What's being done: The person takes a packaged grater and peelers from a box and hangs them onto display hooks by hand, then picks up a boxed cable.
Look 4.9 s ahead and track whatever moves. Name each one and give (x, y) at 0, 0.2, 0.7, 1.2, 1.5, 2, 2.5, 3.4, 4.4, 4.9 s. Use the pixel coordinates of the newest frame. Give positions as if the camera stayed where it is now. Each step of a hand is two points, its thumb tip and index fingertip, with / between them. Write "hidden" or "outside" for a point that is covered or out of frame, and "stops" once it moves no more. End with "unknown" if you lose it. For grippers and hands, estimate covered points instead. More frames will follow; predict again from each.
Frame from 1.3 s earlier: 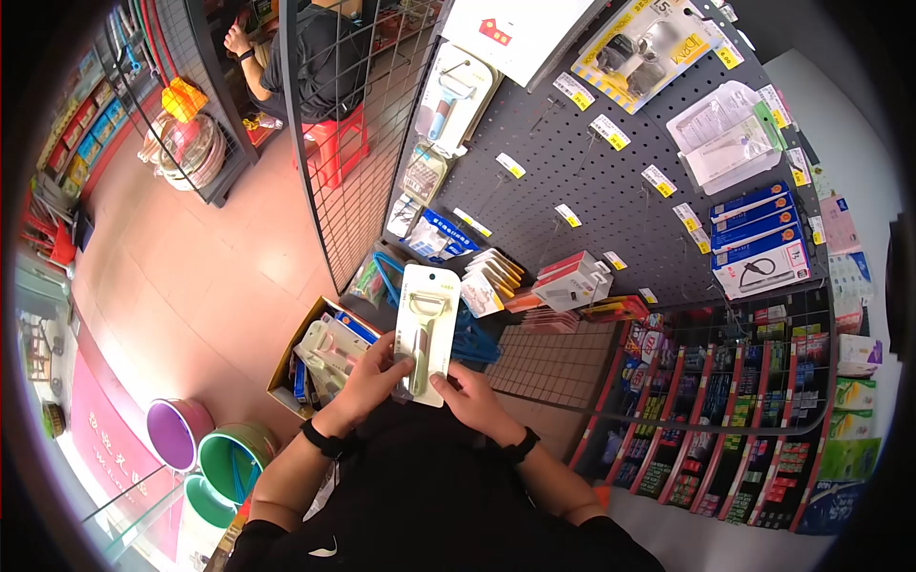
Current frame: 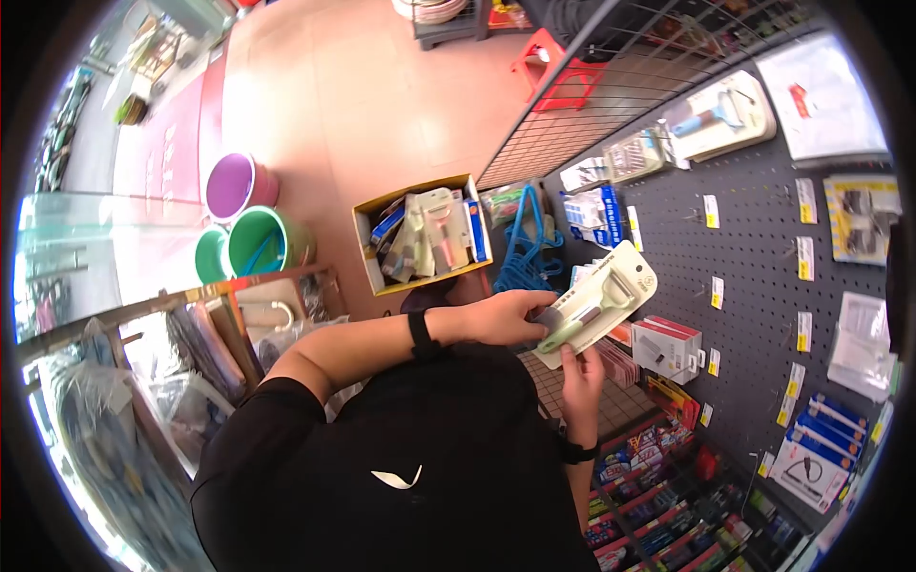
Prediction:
packaged green peeler: (595, 303) (567, 291) (534, 281) (527, 292) (524, 296) (517, 295) (517, 290) hidden (564, 256) (570, 265)
white and blue cable box: (388, 223) (388, 223) (388, 223) (388, 223) (391, 219) (381, 220) (377, 225) (453, 225) (509, 303) (537, 314)
left hand: (547, 334)/(556, 315) (527, 328)/(533, 313) (507, 314)/(505, 308) (410, 245)/(411, 235) (387, 250)/(388, 241) (378, 237)/(378, 226) (350, 225)/(349, 222) (430, 259)/(439, 240) (479, 313)/(501, 307) (503, 313)/(523, 305)
right hand: (566, 347)/(564, 331) (555, 340)/(553, 326) (536, 329)/(535, 313) (534, 336)/(532, 321) (530, 340)/(529, 325) (523, 340)/(522, 325) (524, 335)/(520, 323) unknown

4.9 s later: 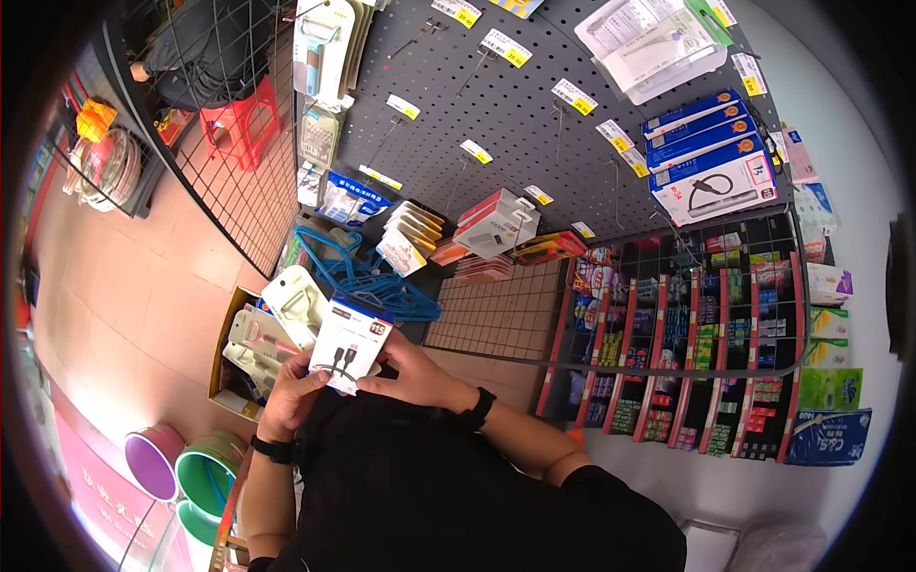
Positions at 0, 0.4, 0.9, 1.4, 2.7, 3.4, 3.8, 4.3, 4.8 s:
packaged green peeler: (301, 312) (271, 342) (256, 374) (263, 370) stops
white and blue cable box: (351, 343) (364, 337) (363, 345) (367, 337) (397, 325) (517, 267) (530, 237) (530, 228) (564, 254)
left hand: (326, 374)/(336, 348) (289, 371)/(288, 354) (263, 403)/(256, 389) (271, 377)/(269, 371) (378, 371)/(377, 348) (468, 320)/(465, 266) (477, 293)/(471, 236) (480, 282)/(474, 228) (510, 299)/(514, 250)
right hand: (364, 376)/(358, 332) (371, 359)/(368, 334) (373, 363)/(369, 336) (379, 347)/(375, 334) (404, 338)/(398, 315) (509, 289)/(515, 258) (524, 257)/(527, 227) (522, 248)/(525, 216) (547, 280)/(559, 248)

